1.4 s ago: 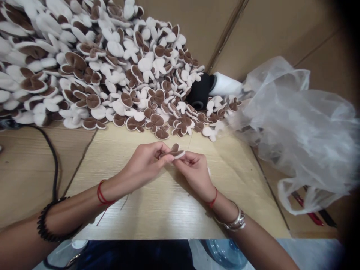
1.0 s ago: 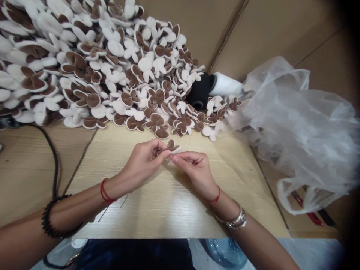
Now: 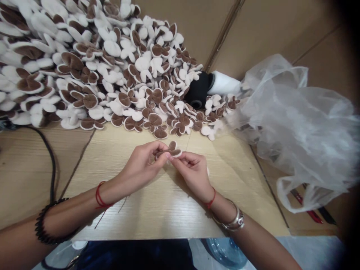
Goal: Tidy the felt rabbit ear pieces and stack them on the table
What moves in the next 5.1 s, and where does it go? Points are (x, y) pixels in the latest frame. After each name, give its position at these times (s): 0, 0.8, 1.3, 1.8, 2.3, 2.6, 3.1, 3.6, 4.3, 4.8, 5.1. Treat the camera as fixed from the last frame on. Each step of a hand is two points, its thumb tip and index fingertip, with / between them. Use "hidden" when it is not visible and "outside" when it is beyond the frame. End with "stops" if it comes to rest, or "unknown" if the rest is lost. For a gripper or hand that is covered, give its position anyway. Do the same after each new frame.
brown and white felt rabbit piece: (173, 151) (172, 169) (171, 151) (170, 180) (164, 154) (180, 181) (166, 151) (169, 157) (167, 158) hidden hidden
brown and white felt rabbit piece: hidden hidden (193, 177) (193, 177) (193, 177) (193, 177) (193, 177) (193, 177) (193, 177) (207, 175) (192, 174)
left hand: (170, 153)/(169, 154) (172, 166)/(169, 171) (169, 155)/(168, 160) (173, 169)/(171, 177) (167, 153)/(165, 159) (182, 180)/(178, 187) (172, 156)/(165, 142) (172, 159)/(163, 166) (170, 148)/(166, 156) (202, 176)/(207, 161) (191, 178)/(191, 184)
right hand: (170, 157)/(172, 167) (174, 161)/(178, 172) (172, 166)/(176, 176) (174, 165)/(178, 177) (180, 152)/(191, 166) (184, 153)/(191, 172) (175, 150)/(179, 158) (178, 147)/(180, 160) (176, 150)/(175, 157) (231, 120)/(221, 130) (224, 124)/(217, 132)

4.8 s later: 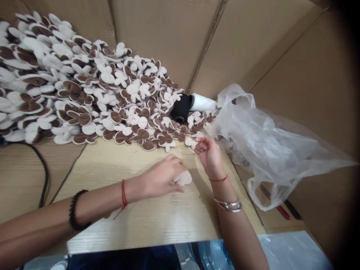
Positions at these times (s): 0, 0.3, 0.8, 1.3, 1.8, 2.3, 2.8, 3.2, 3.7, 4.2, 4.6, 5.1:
brown and white felt rabbit piece: (183, 178) (172, 178) (153, 178) (150, 170) (150, 172) (150, 168) (146, 162) (147, 163) (146, 162) (147, 162) (144, 161) (148, 159)
left hand: (183, 181)/(187, 168) (173, 183)/(174, 189) (155, 183)/(157, 181) (151, 175)/(151, 176) (149, 172)/(148, 173) (149, 170)/(147, 171) (149, 166)/(151, 158) (149, 168)/(155, 152) (145, 165)/(151, 150) (144, 166)/(151, 150) (147, 166)/(150, 155) (148, 166)/(153, 165)
right hand: (203, 133)/(197, 140) (199, 136)/(194, 142) (177, 148)/(176, 156) (155, 169)/(155, 180) (155, 170)/(157, 182) (153, 166)/(153, 172) (152, 166)/(150, 171) (150, 168)/(150, 174) (157, 166)/(160, 156) (157, 168)/(158, 172) (149, 165)/(151, 173) (150, 165)/(153, 174)

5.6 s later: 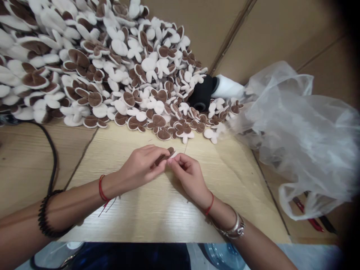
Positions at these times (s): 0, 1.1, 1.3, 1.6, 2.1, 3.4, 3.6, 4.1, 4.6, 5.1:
brown and white felt rabbit piece: (168, 154) (171, 164) (169, 161) (167, 161) (168, 160) (166, 160) (173, 180) (166, 158) (170, 166) (163, 151)
left hand: (165, 160)/(170, 158) (166, 169)/(168, 170) (162, 165)/(171, 154) (161, 164)/(168, 150) (164, 164)/(165, 163) (165, 161)/(168, 164) (168, 175)/(167, 179) (167, 160)/(167, 166) (170, 165)/(170, 167) (165, 151)/(165, 153)
right hand: (168, 159)/(172, 169) (178, 158)/(176, 165) (177, 154)/(176, 162) (177, 157)/(177, 153) (170, 164)/(169, 165) (170, 164)/(174, 176) (175, 160)/(183, 173) (174, 165)/(180, 176) (174, 165)/(181, 176) (177, 168)/(187, 178)

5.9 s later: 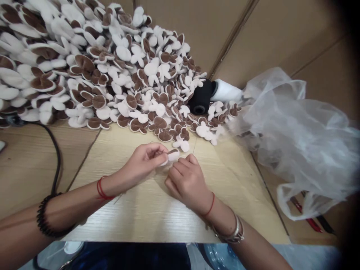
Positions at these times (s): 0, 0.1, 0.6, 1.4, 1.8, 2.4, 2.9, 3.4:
brown and white felt rabbit piece: (170, 157) (169, 161) (173, 165) (167, 156) (177, 175) (175, 182) (170, 153) (170, 160)
left hand: (168, 158)/(168, 161) (170, 162)/(171, 165) (173, 164)/(172, 166) (168, 154)/(168, 156) (176, 171)/(177, 175) (177, 186)/(175, 188) (171, 154)/(166, 150) (174, 156)/(170, 162)
right hand: (170, 172)/(176, 182) (174, 167)/(180, 178) (177, 165)/(186, 175) (174, 172)/(185, 179) (175, 157)/(191, 172) (187, 152)/(184, 166) (178, 152)/(182, 164) (171, 158)/(173, 166)

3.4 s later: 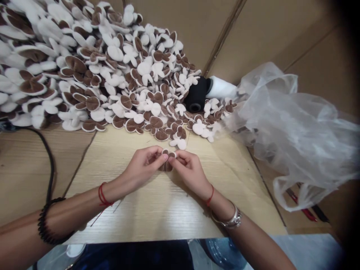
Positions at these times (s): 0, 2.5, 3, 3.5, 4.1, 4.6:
translucent plastic bag: (295, 135) (295, 135) (295, 135) (295, 135) (295, 135) (286, 151)
right hand: (169, 157)/(170, 165) (172, 153)/(171, 162) (197, 137)/(192, 143) (351, 104)/(316, 114) (279, 189)/(266, 179) (288, 156)/(289, 157)

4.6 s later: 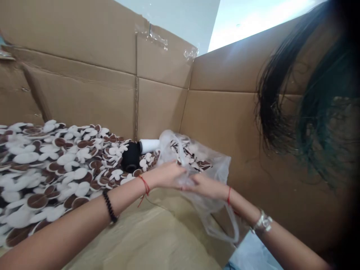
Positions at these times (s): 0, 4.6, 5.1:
translucent plastic bag: (198, 176) (181, 198) (181, 198)
bunch of felt rabbit pieces: hidden (175, 130) (144, 140)
right hand: (184, 186)/(187, 185) (170, 135)/(182, 116) (129, 152)/(156, 123)

